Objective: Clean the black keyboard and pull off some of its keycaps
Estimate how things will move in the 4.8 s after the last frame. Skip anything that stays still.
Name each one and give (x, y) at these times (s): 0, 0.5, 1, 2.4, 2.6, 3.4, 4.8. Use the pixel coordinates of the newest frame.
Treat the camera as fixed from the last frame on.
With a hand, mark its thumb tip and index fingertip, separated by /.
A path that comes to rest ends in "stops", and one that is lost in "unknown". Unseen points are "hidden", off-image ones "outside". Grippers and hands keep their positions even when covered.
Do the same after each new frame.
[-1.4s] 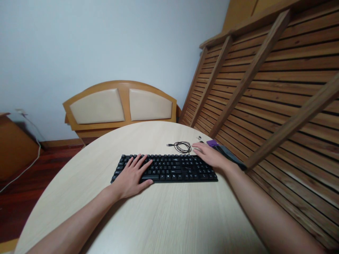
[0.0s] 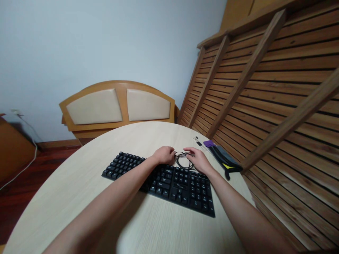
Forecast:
left hand: (175, 154)/(174, 156) (181, 154)/(181, 157) (180, 155)/(178, 158) (187, 155)/(180, 157) (185, 156)/(178, 155) (183, 160)/(179, 155) (185, 155)/(180, 161)
right hand: (187, 156)/(183, 151) (183, 154)/(180, 145) (182, 151)/(179, 152) (186, 149)/(186, 151) (186, 149)/(186, 152) (187, 149)/(185, 150) (182, 159)/(182, 161)

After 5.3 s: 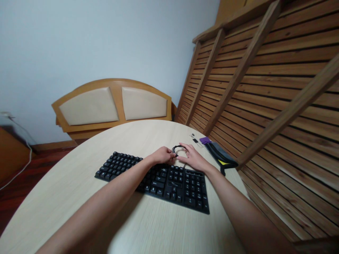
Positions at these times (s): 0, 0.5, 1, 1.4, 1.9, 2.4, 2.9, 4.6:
black keyboard: (151, 179) (151, 179) (152, 178) (150, 173) (156, 162) (168, 147) (169, 148) (185, 144)
coiled black keyboard cable: (180, 153) (181, 154) (181, 155) (181, 155) (181, 155) (192, 149) (193, 149) (209, 148)
left hand: (178, 155)/(173, 161) (172, 159)/(171, 159) (142, 193)/(152, 174) (141, 182)/(146, 170) (140, 177)/(141, 163) (140, 178)/(141, 166) (172, 179)/(168, 158) unknown
right hand: (177, 157)/(180, 143) (177, 157)/(182, 147) (169, 184)/(167, 161) (164, 203)/(162, 164) (158, 179)/(166, 156) (165, 153)/(177, 145) (199, 149)/(201, 147) (167, 155)/(168, 149)

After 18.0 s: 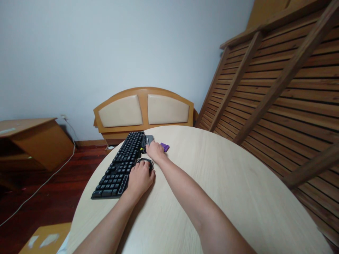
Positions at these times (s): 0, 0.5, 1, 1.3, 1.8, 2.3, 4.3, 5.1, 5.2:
black keyboard: (123, 159) (123, 159) (120, 159) (120, 159) (121, 160) (121, 160) hidden (133, 156) (141, 159)
coiled black keyboard cable: (146, 164) (145, 163) (143, 161) (144, 162) (140, 165) (140, 165) (140, 165) (146, 182) (153, 190)
small purple tool: (165, 147) (158, 146) (152, 145) (155, 147) stops
left hand: (152, 170)/(149, 167) (148, 168)/(147, 165) (146, 167)/(144, 165) (148, 165)/(146, 162) (179, 170)/(178, 160) (181, 173)/(179, 160) unknown
right hand: (148, 145)/(151, 144) (146, 147)/(152, 145) (145, 146)/(150, 141) (158, 153)/(159, 147) (194, 164)/(194, 155) (193, 169)/(192, 157) stops

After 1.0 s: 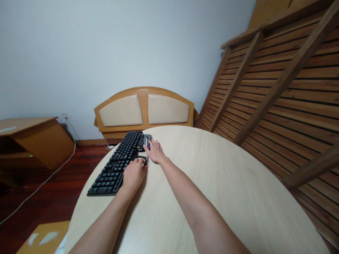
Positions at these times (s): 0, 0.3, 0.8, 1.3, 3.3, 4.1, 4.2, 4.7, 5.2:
black keyboard: (120, 158) (119, 158) (120, 159) (120, 159) hidden (131, 155) (139, 158) (180, 179) (192, 180)
coiled black keyboard cable: (142, 161) (143, 161) (139, 164) (139, 164) (139, 164) (144, 181) (152, 189) (189, 222) (199, 221)
left hand: (145, 166)/(143, 165) (147, 165)/(145, 162) (178, 169)/(177, 160) (180, 173)/(178, 160) unknown
right hand: (144, 145)/(149, 141) (157, 152)/(158, 146) (193, 164)/(193, 155) (191, 169)/(191, 157) (191, 169)/(191, 157) (191, 168)/(191, 158) (191, 168)/(191, 157) (209, 164)/(198, 148) (219, 169)/(201, 161)

